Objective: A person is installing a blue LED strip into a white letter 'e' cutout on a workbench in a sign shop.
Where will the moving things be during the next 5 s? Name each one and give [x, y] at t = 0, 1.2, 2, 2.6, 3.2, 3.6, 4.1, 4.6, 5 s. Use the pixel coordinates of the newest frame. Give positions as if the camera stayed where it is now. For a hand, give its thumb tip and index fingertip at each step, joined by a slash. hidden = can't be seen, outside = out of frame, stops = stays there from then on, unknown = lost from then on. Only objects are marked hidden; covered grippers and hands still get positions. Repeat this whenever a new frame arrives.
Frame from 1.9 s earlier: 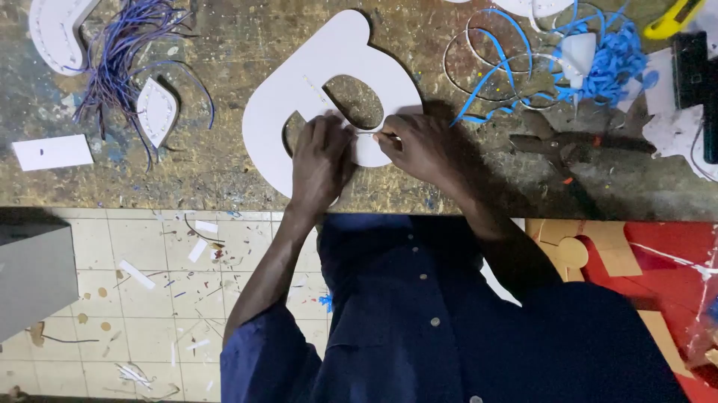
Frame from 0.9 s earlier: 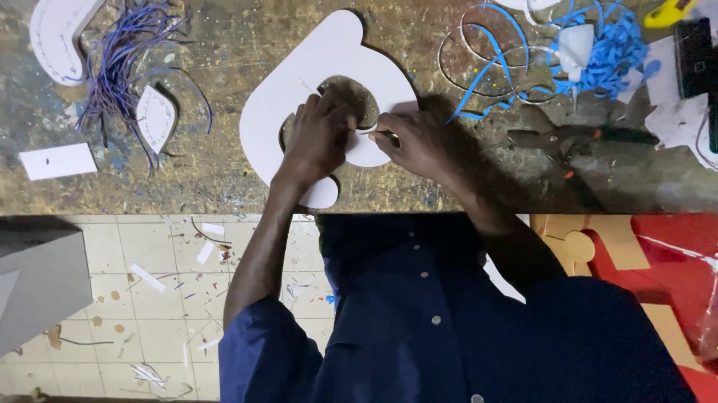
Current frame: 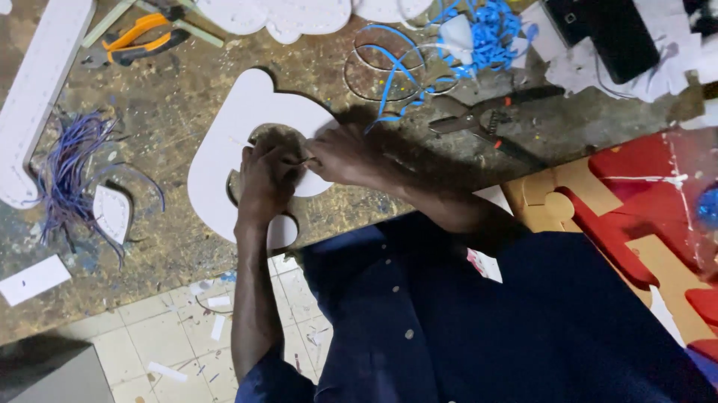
white letter cutout: [252, 151] [250, 157] [263, 140] [267, 145] [250, 133] [250, 131] [248, 131] [254, 127] [260, 131]
LED strip with blue backing: [393, 81] [383, 88] [393, 96] [393, 86] [393, 104] [391, 103] [389, 106] [393, 99] [392, 96]
left hand: [307, 169]/[299, 163] [314, 179]/[280, 167] [309, 186]/[307, 183] [313, 191]/[307, 188] [271, 188]/[272, 183] [277, 189]/[279, 184] [280, 190]/[281, 185] [287, 184]/[278, 170] [290, 193]/[289, 188]
right hand: [308, 163]/[313, 155] [330, 160]/[327, 156] [324, 180]/[324, 175] [353, 153]/[358, 152] [317, 182]/[306, 175] [299, 181]/[298, 183] [296, 176]/[285, 166] [301, 172]/[288, 158] [306, 171]/[303, 167]

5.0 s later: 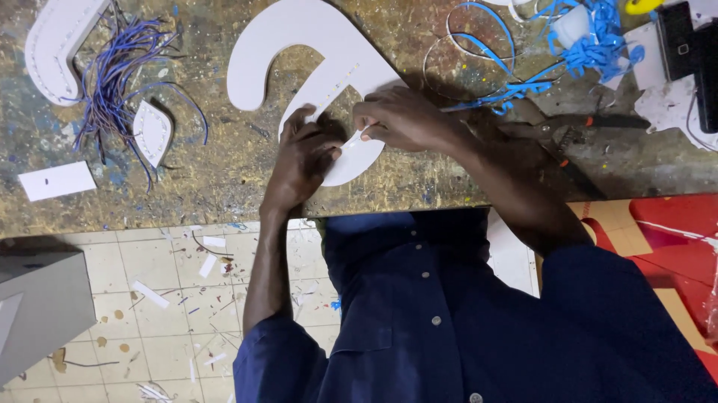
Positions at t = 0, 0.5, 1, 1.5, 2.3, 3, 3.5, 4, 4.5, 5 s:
white letter cutout: [328, 81] [326, 84] [335, 100] [334, 97] [340, 105] [340, 105] [341, 115] [340, 115] [339, 116] [327, 125]
left hand: [339, 155]/[341, 149] [360, 148]/[358, 142] [348, 160]/[346, 161] [359, 157]/[348, 157] [358, 162]/[358, 156] [377, 143]/[366, 147] [362, 165]/[357, 163] [367, 162]/[352, 162] [365, 156]/[354, 162] [340, 171]/[331, 169]
right hand: [365, 136]/[363, 130] [365, 139]/[367, 128] [373, 143]/[373, 141] [369, 144]/[368, 132] [371, 149]/[376, 147] [378, 136]/[385, 133] [379, 141]/[380, 138] [372, 146]/[365, 134] [382, 128]/[369, 122] [375, 133]/[375, 133]

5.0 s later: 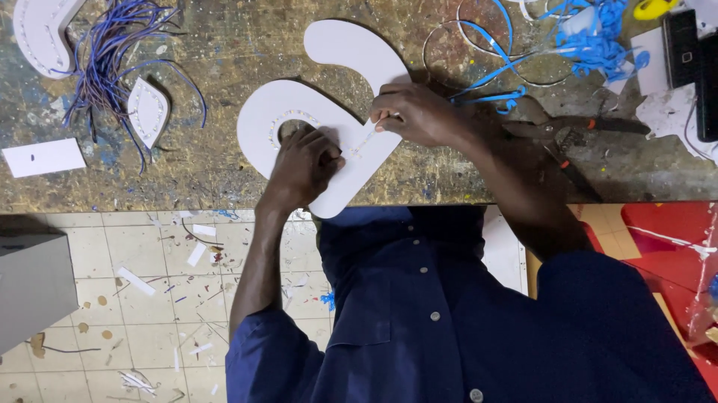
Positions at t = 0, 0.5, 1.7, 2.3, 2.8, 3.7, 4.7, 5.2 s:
white letter cutout: [331, 114] [261, 102] [315, 102] [319, 103] [317, 106] [307, 80] [311, 81] [327, 75]
LED strip with blue backing: [488, 72] [469, 49] [460, 68] [460, 70] [458, 73] [473, 65] [477, 68] [486, 62]
left hand: [342, 162]/[333, 159] [258, 148]/[265, 143] [307, 148]/[302, 145] [341, 174]/[321, 143] [358, 174]/[325, 139] [300, 139]/[294, 109] [344, 143]/[310, 113] [335, 143]/[322, 106]
right hand: [379, 125]/[379, 125] [488, 28]/[494, 32] [350, 149]/[346, 144] [356, 140]/[354, 137] [353, 144]/[351, 135] [341, 134]/[329, 130] [345, 138]/[327, 130] [354, 140]/[353, 140]

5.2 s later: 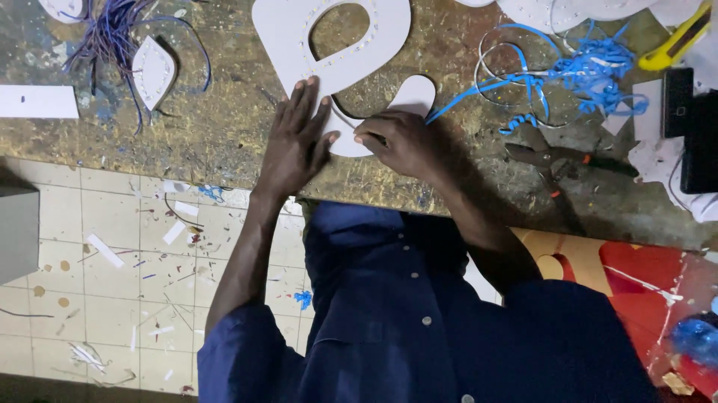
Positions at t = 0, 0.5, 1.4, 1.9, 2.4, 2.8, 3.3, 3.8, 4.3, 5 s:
white letter cutout: [342, 69] [341, 72] [340, 63] stops
left hand: [339, 137]/[332, 99] [339, 139]/[339, 106] [306, 123]/[308, 91] [311, 124]/[317, 100] [318, 152]/[314, 102] [341, 153]/[319, 104] [341, 150]/[324, 111] stops
right hand: [358, 137]/[357, 137] [355, 136]/[351, 138] [380, 125]/[380, 102] [333, 130]/[328, 122] [341, 127]/[341, 125] [340, 127]/[341, 124] [339, 126]/[346, 128] [356, 131]/[358, 135] [364, 124]/[372, 131] [356, 141]/[355, 142]

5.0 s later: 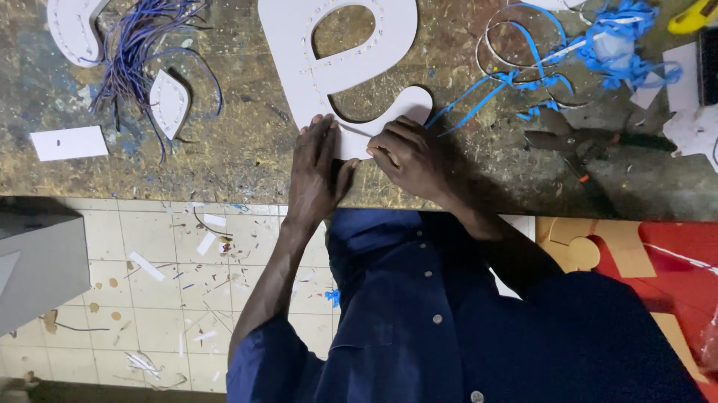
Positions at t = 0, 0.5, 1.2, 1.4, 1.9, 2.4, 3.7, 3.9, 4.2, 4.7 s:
white letter cutout: [342, 72] [339, 72] [342, 71] [339, 73] [343, 68] [341, 69] [349, 80] [343, 97] stops
LED strip with blue backing: [503, 78] [504, 80] [508, 77] [502, 75] [517, 73] [512, 72] [527, 67] [532, 44] [531, 42] [528, 51]
left hand: [359, 159]/[336, 125] [357, 161]/[344, 127] [368, 166]/[354, 129] [370, 159]/[353, 128] [372, 127]/[365, 127] [382, 128]/[371, 127] [396, 114]/[390, 111] [397, 118]/[386, 117] [395, 116]/[392, 107] [409, 89]/[406, 66]
right hand: [370, 148]/[370, 149] [374, 132]/[377, 132] [371, 124]/[383, 126] [372, 125]/[385, 125] [393, 121]/[395, 120] [396, 117]/[399, 114] [406, 96]/[403, 94] [439, 65]/[437, 61] outside [417, 61]/[408, 60]

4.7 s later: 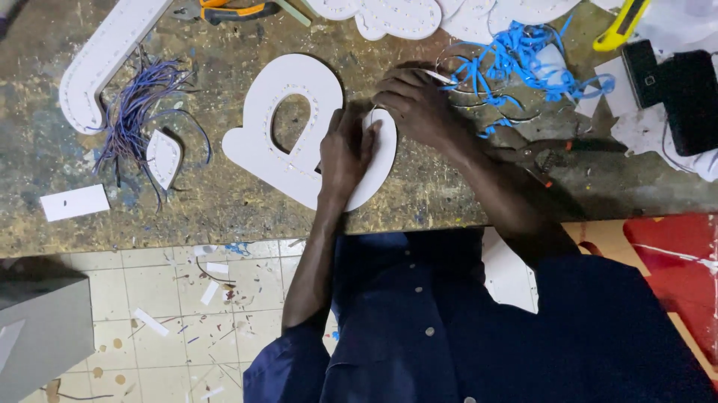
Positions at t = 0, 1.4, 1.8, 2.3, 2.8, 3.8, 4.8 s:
white letter cutout: [314, 132] [315, 134] [318, 135] [345, 147] [353, 139] [352, 139] [367, 170]
LED strip with blue backing: [471, 81] [477, 81] [485, 82] [487, 82] [489, 82] [486, 86] [484, 71]
left hand: [374, 123]/[369, 104] [379, 109]/[374, 106] [373, 107]/[377, 104] [387, 104]/[392, 105] [401, 106]/[411, 105] [412, 97]/[417, 93] [392, 127]/[378, 93]
right hand: [380, 100]/[372, 100] [395, 110]/[387, 106] [398, 116]/[390, 114] [415, 111]/[403, 94] [424, 98]/[415, 89] [425, 108]/[410, 104] [392, 89]/[388, 80]

